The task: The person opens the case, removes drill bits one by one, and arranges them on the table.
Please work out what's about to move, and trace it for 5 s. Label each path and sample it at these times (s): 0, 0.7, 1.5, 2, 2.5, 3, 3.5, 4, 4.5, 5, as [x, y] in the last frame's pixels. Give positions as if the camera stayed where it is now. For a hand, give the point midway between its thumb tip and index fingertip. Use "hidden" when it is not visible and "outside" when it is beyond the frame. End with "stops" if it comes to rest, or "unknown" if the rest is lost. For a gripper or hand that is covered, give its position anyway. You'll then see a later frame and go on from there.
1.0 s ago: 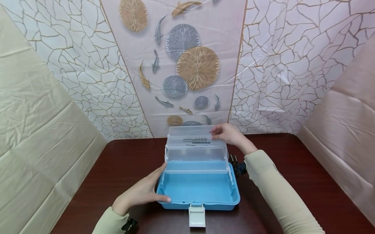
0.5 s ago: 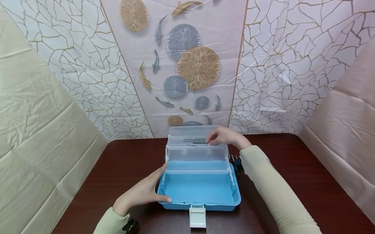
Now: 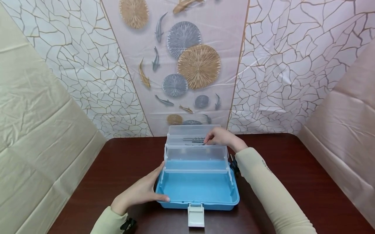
dark twist drill bit with silver shank: [196, 144] [198, 143] [203, 137] [213, 131] [228, 132] [240, 138] [248, 148] [252, 158] [250, 161] [246, 162]
right hand: [209, 143] [211, 142] [216, 137] [225, 133] [240, 135] [252, 143] [259, 152] [264, 161] [260, 165] [252, 167]

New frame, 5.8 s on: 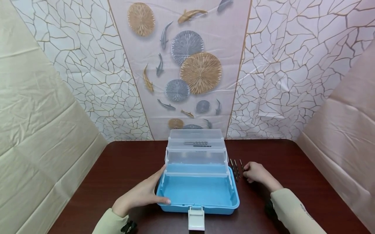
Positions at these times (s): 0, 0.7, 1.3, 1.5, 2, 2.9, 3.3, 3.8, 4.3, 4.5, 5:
right hand: [248, 171] [246, 172] [247, 171] [249, 167] [250, 150] [223, 127] [214, 135] [211, 145] [211, 145] [211, 145] [212, 140]

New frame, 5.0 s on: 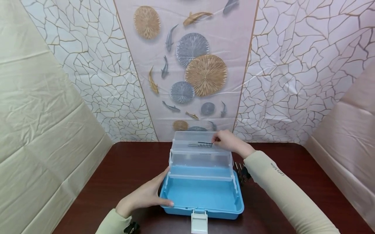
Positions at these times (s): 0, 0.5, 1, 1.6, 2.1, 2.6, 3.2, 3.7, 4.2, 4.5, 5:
short black drill bit: [206, 143] [217, 136] [241, 133] [269, 143] [276, 155] [276, 169] [263, 174] [252, 171] [250, 171] stops
right hand: [216, 143] [227, 138] [251, 137] [280, 147] [288, 161] [288, 174] [274, 177] [262, 174] [258, 176] stops

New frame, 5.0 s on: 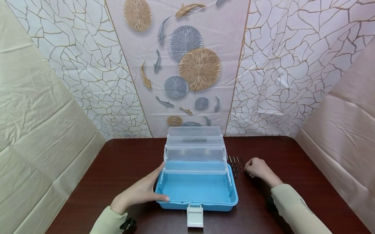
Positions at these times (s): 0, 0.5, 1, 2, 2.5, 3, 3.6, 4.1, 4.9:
right hand: [249, 169] [251, 168] [254, 160] [218, 133] [210, 145] [208, 145] [208, 145] [209, 145] [212, 142]

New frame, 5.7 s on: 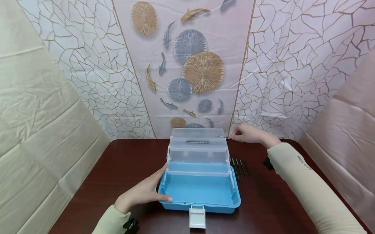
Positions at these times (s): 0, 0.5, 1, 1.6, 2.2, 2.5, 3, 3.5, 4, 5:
thin dark drill bit with silver shank: [226, 137] [245, 146] [255, 157] [257, 164] [256, 166] [256, 165] [253, 165] stops
right hand: [237, 138] [256, 147] [266, 158] [269, 165] [268, 168] [265, 168] [258, 170] [257, 170] [256, 169] [248, 142]

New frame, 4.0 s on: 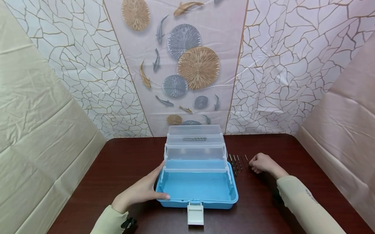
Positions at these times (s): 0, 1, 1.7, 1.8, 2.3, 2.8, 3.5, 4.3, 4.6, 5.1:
silver drill bit: [195, 139] [195, 139] [195, 139] [195, 139] [195, 139] [195, 139] [191, 140] [198, 136] [219, 133] [251, 134]
right hand: [253, 164] [245, 138] [214, 115] [210, 116] [196, 131] [196, 136] [197, 141] [205, 135] [227, 133] [258, 137]

